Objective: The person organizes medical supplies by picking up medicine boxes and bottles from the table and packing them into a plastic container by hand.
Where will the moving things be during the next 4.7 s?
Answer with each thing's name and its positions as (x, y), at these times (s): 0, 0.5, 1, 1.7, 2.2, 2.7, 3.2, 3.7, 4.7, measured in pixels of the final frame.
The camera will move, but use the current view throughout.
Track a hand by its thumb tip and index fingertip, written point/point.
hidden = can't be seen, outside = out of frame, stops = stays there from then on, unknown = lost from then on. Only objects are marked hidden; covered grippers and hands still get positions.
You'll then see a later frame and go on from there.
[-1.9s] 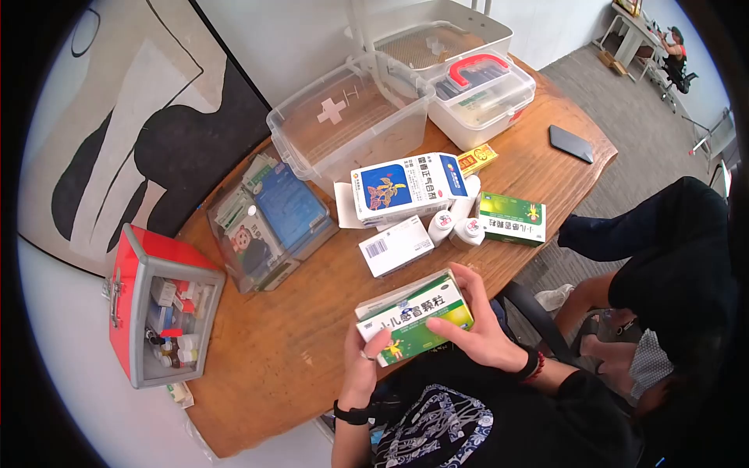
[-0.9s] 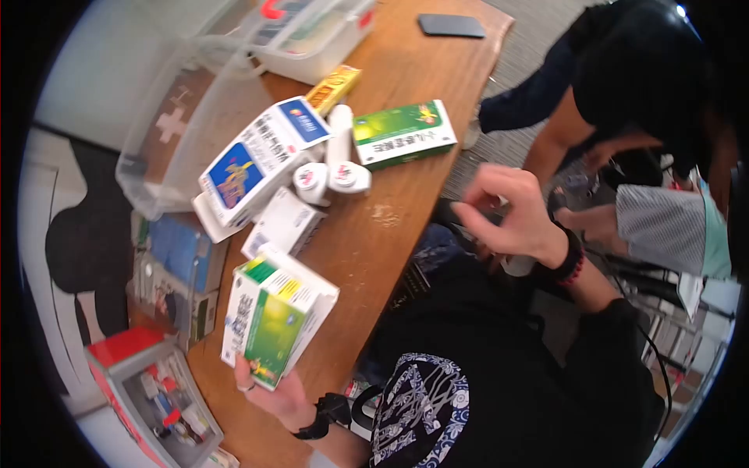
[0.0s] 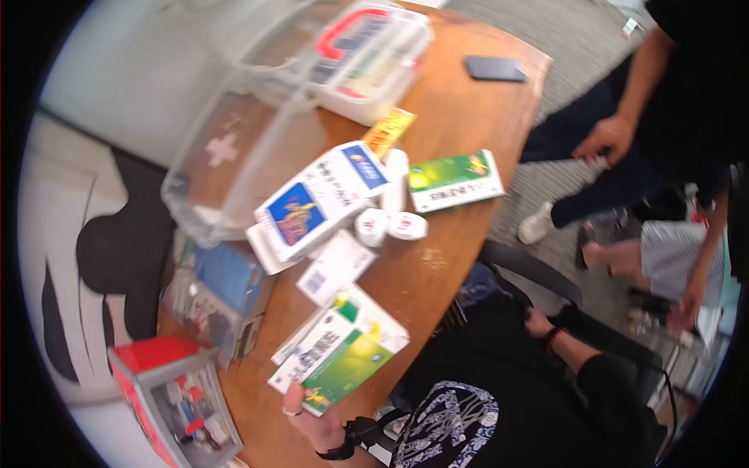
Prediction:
stack of green and white medicine boxes: (339, 353) (298, 339) (159, 156) (254, 153) (207, 205) stops
small white medicine box with barcode: (335, 268) (335, 268) (335, 268) (321, 289) (276, 338) (195, 193) (162, 222) (209, 159) (163, 200)
white and blue medicine box with open flap: (321, 201) (321, 201) (321, 201) (321, 201) (321, 201) (321, 201) (322, 196) (323, 197) (230, 98)
left hand: (289, 387)/(291, 354) (261, 381)/(259, 348) (130, 176)/(155, 165) (235, 173)/(227, 178) (193, 282)/(186, 265) (336, 347)/(313, 325) (266, 292)/(240, 271) (232, 175)/(202, 157) (177, 230)/(159, 202)
right hand: (520, 323)/(522, 314) (517, 309)/(527, 297) (297, 218)/(294, 203) (351, 305)/(305, 283) (322, 343)/(257, 299) (221, 185)/(192, 173) (313, 196)/(297, 172) (332, 234)/(291, 184) (241, 114)/(208, 82)

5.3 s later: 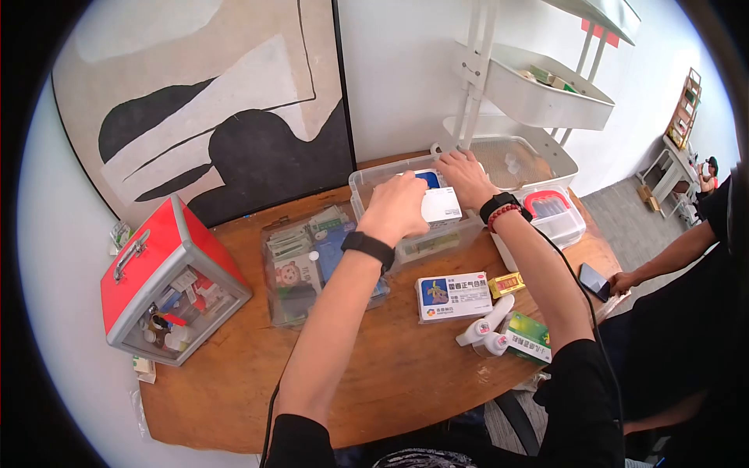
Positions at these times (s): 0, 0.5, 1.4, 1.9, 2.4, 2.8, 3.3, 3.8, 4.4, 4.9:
white and blue medicine box with open flap: (435, 179) (444, 189) (431, 190) (429, 188) (426, 192) (430, 181) (425, 180) (423, 183) (410, 188) (409, 195)
left hand: (412, 222)/(419, 197) (412, 230)/(409, 195) (423, 210)/(404, 212) (417, 208)/(405, 212) (383, 209)/(387, 207) (388, 208)/(387, 205) (389, 201)/(383, 201) (388, 222)/(388, 228) (381, 217)/(383, 216) (391, 232)/(392, 228)
right hand: (440, 192)/(437, 170) (456, 187)/(448, 181) (455, 195)/(444, 178) (446, 192)/(435, 179) (445, 189)/(438, 186) (449, 196)/(442, 178) (446, 191)/(437, 175) (443, 193)/(438, 179) (429, 193)/(421, 180) (426, 202)/(419, 187)

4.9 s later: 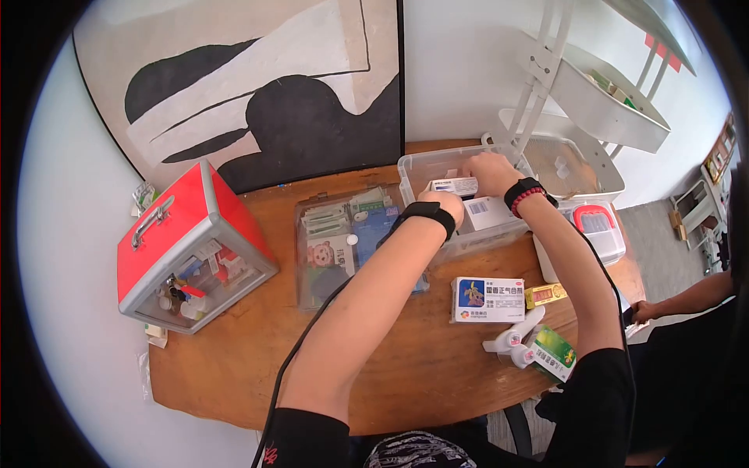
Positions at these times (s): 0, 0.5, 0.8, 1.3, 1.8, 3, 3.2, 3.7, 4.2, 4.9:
white and blue medicine box with open flap: (459, 187) (457, 181) (477, 188) stops
closed white and blue medicine box: (488, 300) (488, 300) (488, 300) (488, 300) (488, 300) (511, 224) (462, 173) (455, 212) (449, 207) (460, 218)
left hand: (435, 223)/(436, 218) (436, 214)/(438, 208) (454, 225)/(456, 220) (401, 232)/(424, 227) (414, 247)/(428, 237) (411, 346)/(419, 335) (405, 348)/(413, 336) (408, 357)/(416, 343) (417, 357)/(425, 345) (451, 362)/(457, 351)
right hand: (474, 196)/(470, 179) (478, 193)/(465, 171) (486, 178)/(481, 165) (438, 226)/(422, 221) (434, 241)/(432, 230) (542, 234)/(523, 184) (486, 173)/(464, 129) (431, 192)/(426, 168) (430, 201)/(450, 192) (505, 352)/(513, 325)

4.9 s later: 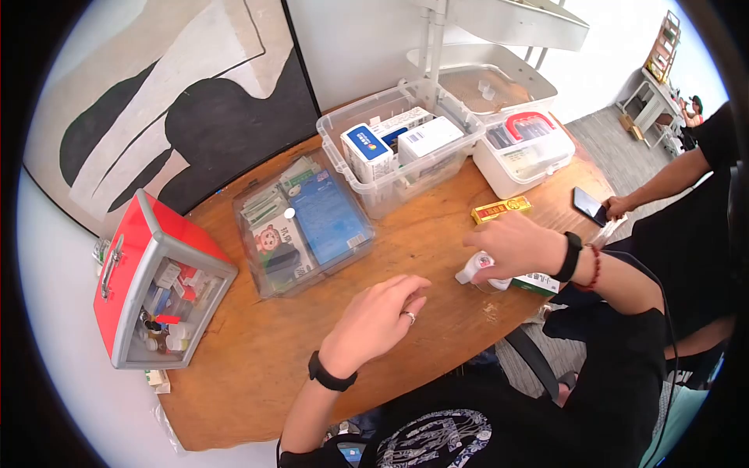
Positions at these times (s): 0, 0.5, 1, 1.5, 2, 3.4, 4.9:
small white medicine bottle: (474, 268) (499, 160) (351, 101) hidden hidden hidden hidden
small white medicine bottle: (500, 282) (444, 228) (339, 135) (339, 97) (347, 98) hidden (395, 103)
green and white medicine box: (536, 281) (536, 281) (536, 281) (536, 281) (536, 281) (536, 281) (533, 248)
left hand: (421, 301)/(423, 288) (511, 285)/(503, 260) (356, 122)/(323, 113) (349, 87)/(326, 80) (359, 91)/(333, 86) (397, 108)/(381, 104) (395, 88)/(372, 87)
right hand: (477, 277)/(476, 247) (499, 150)/(510, 142) (339, 87)/(353, 79) (335, 144)/(345, 137) (344, 148)/(360, 153) (428, 90)/(422, 88) (547, 276)/(540, 232)

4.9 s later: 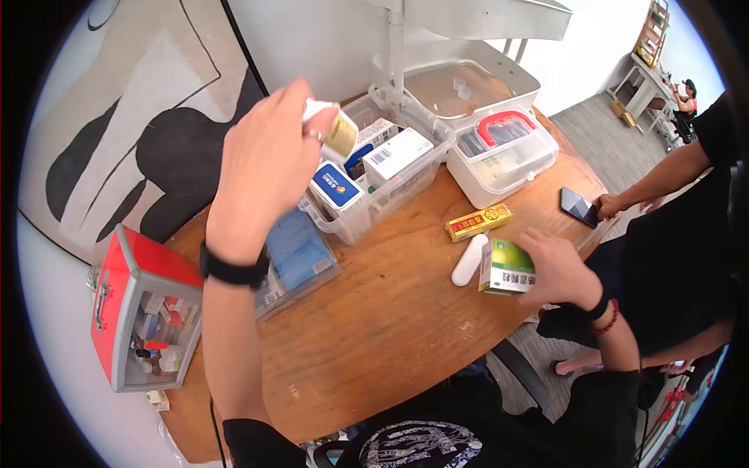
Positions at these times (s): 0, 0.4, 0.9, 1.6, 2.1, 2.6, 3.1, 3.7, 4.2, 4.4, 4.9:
small white medicine bottle: (331, 129) (284, 239) (277, 245) (302, 262) (333, 275) (335, 290) (354, 318) (335, 321) (323, 301) (300, 262) (351, 154)
green and white medicine box: (509, 267) (364, 124) (345, 128) (361, 138) stops
white oblong case: (469, 260) (469, 260) (469, 260) (469, 260) (478, 264) (470, 252) (448, 238) (302, 154) hidden hidden hidden
left hand: (326, 114)/(302, 116) (284, 231)/(265, 216) (282, 242)/(266, 226) (302, 260)/(287, 243) (335, 276)/(320, 257) (340, 287)/(325, 275) (360, 303)/(344, 301) (340, 304)/(324, 304) (329, 293)/(316, 289) (308, 256)/(292, 253) (356, 122)/(328, 131)
right hand: (525, 296)/(517, 248) (389, 133)/(346, 105) (372, 138)/(334, 111) (470, 225)/(449, 213) (484, 267)/(478, 258) (475, 246)/(471, 239) (456, 253)/(447, 233) (313, 155)/(319, 145) (307, 164)/(305, 156) (314, 147)/(314, 132) (443, 152)/(438, 140)

